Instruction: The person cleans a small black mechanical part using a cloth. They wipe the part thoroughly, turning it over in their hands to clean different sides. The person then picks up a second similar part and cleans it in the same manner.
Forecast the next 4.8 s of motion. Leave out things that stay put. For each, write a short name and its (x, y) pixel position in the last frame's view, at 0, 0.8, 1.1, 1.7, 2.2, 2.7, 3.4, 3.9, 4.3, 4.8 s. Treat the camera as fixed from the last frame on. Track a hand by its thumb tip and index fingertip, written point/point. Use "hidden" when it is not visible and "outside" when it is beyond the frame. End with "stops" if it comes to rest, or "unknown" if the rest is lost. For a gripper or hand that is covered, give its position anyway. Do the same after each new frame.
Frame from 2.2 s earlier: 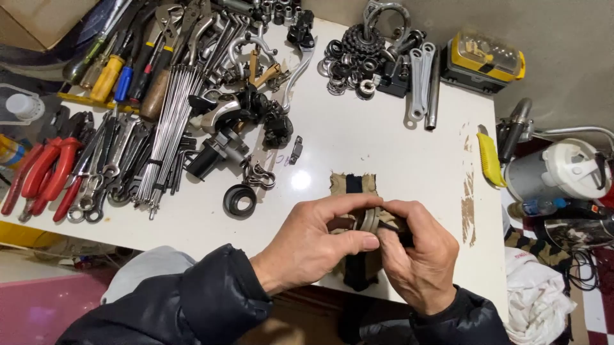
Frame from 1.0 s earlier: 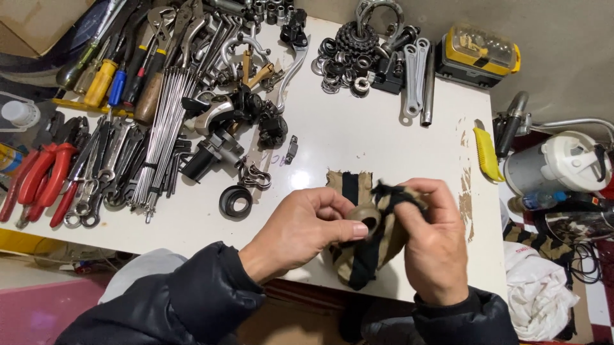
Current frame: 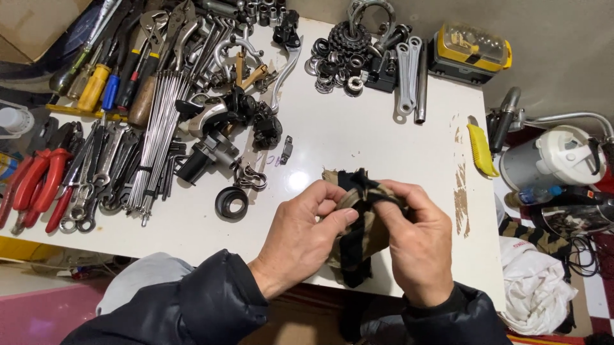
tan metal ring: (349, 200) (356, 173) hidden hidden hidden (355, 189) (351, 184) (342, 183) stops
black and tan striped cloth: (361, 228) (397, 207) (375, 204) (372, 207) (369, 205) (365, 206) (361, 204) (353, 204) stops
left hand: (354, 212)/(350, 213) (357, 185)/(352, 183) (371, 204)/(377, 183) (363, 211)/(361, 208) (355, 204)/(363, 202) (355, 200)/(362, 190) (352, 199)/(365, 198) (342, 196)/(357, 176) (341, 193)/(355, 183) (341, 192)/(359, 181)
right hand: (379, 201)/(375, 186) (434, 188)/(442, 169) (379, 200)/(381, 182) (384, 179)/(381, 180) (375, 183)/(377, 180) (372, 176)/(370, 179) (367, 175)/(369, 184) (358, 170)/(360, 183) (353, 180)/(354, 185) (354, 176)/(359, 189)

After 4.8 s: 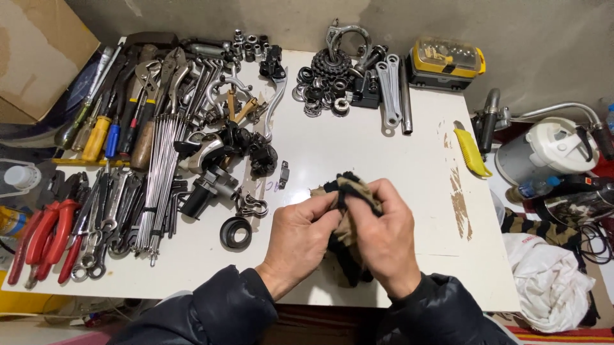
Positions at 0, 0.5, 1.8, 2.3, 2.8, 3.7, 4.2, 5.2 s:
left hand: (337, 212)/(353, 199) (332, 225)/(344, 224) (344, 211)/(353, 202) (341, 215)/(346, 219) (345, 217)/(352, 212) (339, 216)/(347, 218) (348, 214)/(353, 208) (342, 215)/(340, 230)
right hand: (347, 195)/(353, 207) (347, 217)/(345, 216) (364, 188)/(362, 189) (357, 201)/(352, 202) (353, 199)/(360, 211) (355, 205)/(354, 216) (368, 194)/(371, 196) (350, 203)/(355, 213)

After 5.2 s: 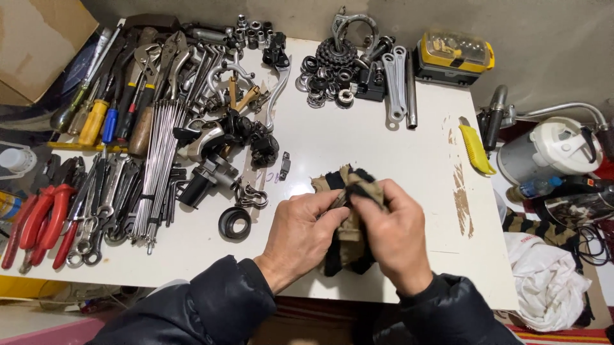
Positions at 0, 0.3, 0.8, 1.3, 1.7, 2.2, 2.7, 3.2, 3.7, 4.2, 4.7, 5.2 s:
tan metal ring: (339, 200) (341, 198) (344, 195) (348, 192) hidden hidden hidden hidden hidden (325, 205) (336, 193) (344, 202)
black and tan striped cloth: (349, 220) (343, 207) (342, 207) (356, 217) (345, 212) (343, 208) (343, 210) (348, 215) (348, 214) (347, 214) (351, 220) (352, 225)
left hand: (345, 209)/(343, 223) (332, 210)/(337, 226) (333, 207)/(338, 226) (353, 204)/(357, 186) (343, 212)/(354, 214) (338, 211)/(336, 229) (337, 211)/(333, 229) (342, 212)/(352, 203) (342, 204)/(339, 219) (342, 207)/(347, 214) (348, 202)/(352, 187) (351, 208)/(362, 195)
right hand: (354, 197)/(358, 207) (352, 219)/(346, 208) (350, 220)/(347, 209) (370, 184)/(367, 186) (356, 216)/(346, 198) (351, 211)/(347, 202) (348, 209)/(353, 216) (351, 207)/(350, 208) (350, 202)/(348, 191) (351, 202)/(346, 192) (350, 196)/(351, 190) (361, 196)/(354, 194)

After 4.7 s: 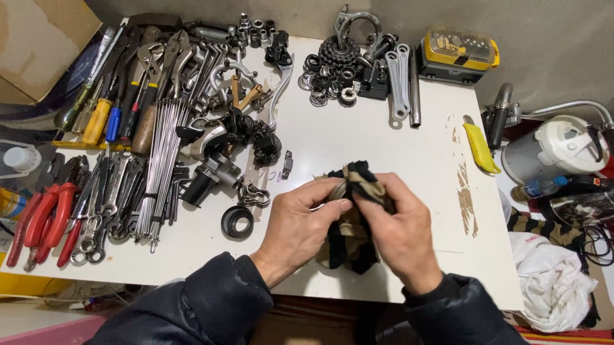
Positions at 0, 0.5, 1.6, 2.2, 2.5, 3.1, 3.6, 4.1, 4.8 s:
tan metal ring: (338, 192) (346, 201) (352, 208) (354, 208) (339, 190) stops
black and tan striped cloth: (353, 218) (354, 224) (358, 235) (361, 236) (348, 237) (350, 236) (354, 233) (350, 236) (344, 236)
left hand: (350, 201)/(354, 186) (353, 207)/(364, 193) (355, 207)/(357, 195) (355, 207)/(364, 199) (343, 193)/(350, 183) (342, 194)/(350, 183) (340, 191)/(346, 176) (342, 196)/(348, 180) (338, 195)/(339, 177)
right hand: (352, 194)/(353, 188) (363, 195)/(356, 192) (368, 181)/(369, 179) (378, 197)/(373, 186) (362, 212)/(357, 183) (367, 199)/(361, 187) (380, 190)/(372, 175) (361, 203)/(363, 186) (349, 214)/(353, 202)

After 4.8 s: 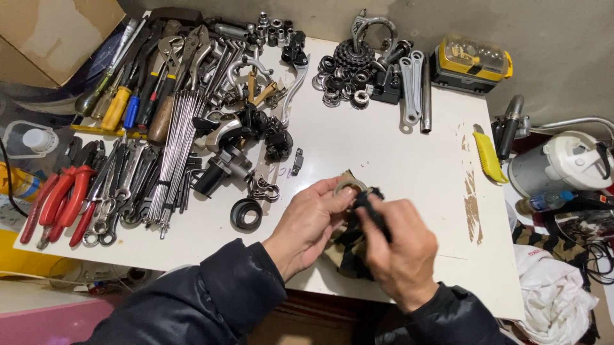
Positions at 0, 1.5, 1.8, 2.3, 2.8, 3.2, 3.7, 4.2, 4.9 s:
tan metal ring: (351, 192) (354, 191) (351, 189) (353, 188) (351, 193) (354, 203) (365, 196) (374, 199) (361, 191)
black and tan striped cloth: (356, 235) (359, 236) (355, 237) (357, 237) (355, 235) (360, 237) (364, 239) (363, 271) (359, 261)
left hand: (350, 195)/(351, 178) (358, 196)/(363, 184) (351, 190)/(358, 181) (357, 197)/(363, 189) (346, 185)/(355, 192) (354, 193)/(365, 194) (363, 200)/(378, 191) (368, 211)/(376, 190) (357, 200)/(364, 188)
right hand: (362, 213)/(366, 202) (377, 196)/(381, 200) (367, 207)/(371, 205) (373, 201)/(376, 202) (362, 212)/(363, 213) (375, 204)/(379, 197) (380, 205)/(385, 201) (366, 207)/(370, 226) (371, 202)/(373, 202)

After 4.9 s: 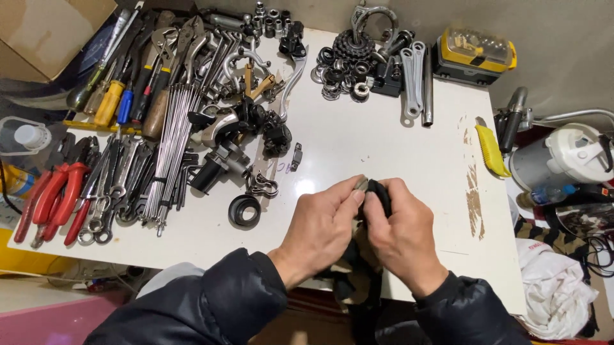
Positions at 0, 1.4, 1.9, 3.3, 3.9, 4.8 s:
tan metal ring: (362, 185) (367, 195) (372, 192) (336, 129) stops
black and tan striped cloth: (360, 257) (359, 260) (363, 258) (373, 250) (370, 252) (358, 256)
left hand: (358, 195)/(365, 182) (370, 206)/(365, 217) (372, 204)/(370, 208) (337, 124)/(323, 113) (337, 116)/(336, 112) (252, 222)/(247, 215)
right hand: (372, 196)/(374, 197) (373, 204)/(375, 211) (381, 200)/(380, 207) (390, 220)/(402, 218) (387, 219)/(388, 207) (391, 239)/(386, 217)

